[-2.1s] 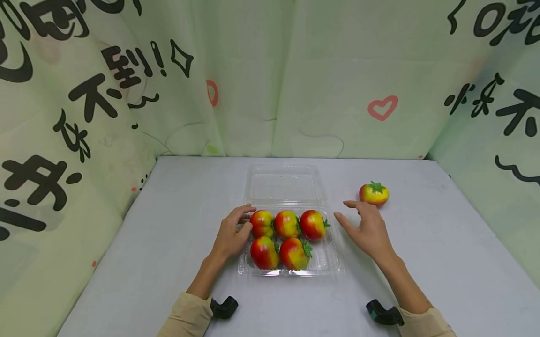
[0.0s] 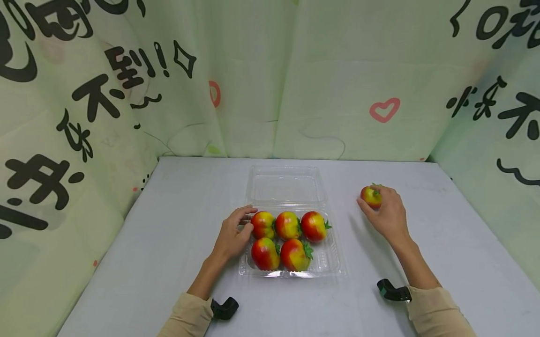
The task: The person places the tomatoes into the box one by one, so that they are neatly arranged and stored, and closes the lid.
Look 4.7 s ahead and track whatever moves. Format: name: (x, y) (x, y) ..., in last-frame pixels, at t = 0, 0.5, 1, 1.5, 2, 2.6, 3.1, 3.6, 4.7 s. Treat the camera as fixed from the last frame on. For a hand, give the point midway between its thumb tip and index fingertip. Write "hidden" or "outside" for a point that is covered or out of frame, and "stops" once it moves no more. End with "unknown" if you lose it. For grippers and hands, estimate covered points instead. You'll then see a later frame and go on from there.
red and yellow tomato: (371, 197) (371, 196) (372, 197) (376, 197) (380, 197) (381, 198) (376, 200) (370, 203) (362, 208)
right hand: (371, 195) (371, 194) (373, 194) (377, 195) (383, 196) (384, 197) (380, 198) (374, 201) (366, 206)

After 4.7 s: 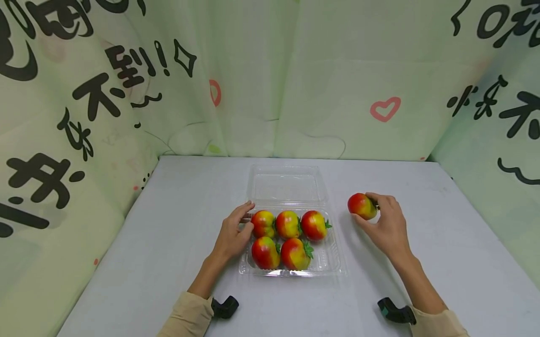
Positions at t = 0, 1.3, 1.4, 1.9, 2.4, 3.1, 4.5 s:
red and yellow tomato: (362, 207) (350, 215) (350, 215) (347, 218) (341, 223) (330, 230) (321, 248)
right hand: (366, 206) (354, 215) (355, 216) (352, 217) (347, 222) (336, 229) (325, 245)

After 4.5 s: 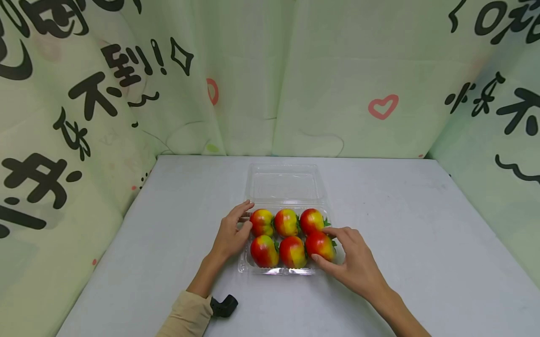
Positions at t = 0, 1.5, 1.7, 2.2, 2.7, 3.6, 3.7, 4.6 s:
clear plastic box with hinged lid: (287, 221) (287, 221) (287, 221) (287, 221) (287, 221) (287, 219) (287, 218) (290, 209)
left hand: (260, 211) (256, 207) (254, 203) (254, 199) (257, 194) (257, 190) (257, 189) (259, 186)
right hand: (324, 243) (325, 227) (328, 218) (330, 199) (328, 194) (328, 189) (329, 187) (337, 178)

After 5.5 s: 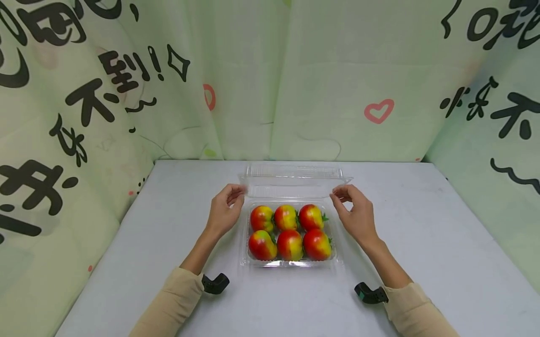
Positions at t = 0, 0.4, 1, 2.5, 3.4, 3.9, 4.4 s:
clear plastic box with hinged lid: (289, 219) (289, 225) (290, 228) stops
left hand: (252, 192) (247, 197) (251, 210) (251, 254) (254, 260) (251, 259) (249, 259)
right hand: (339, 194) (345, 204) (351, 216) (346, 254) (344, 259) stops

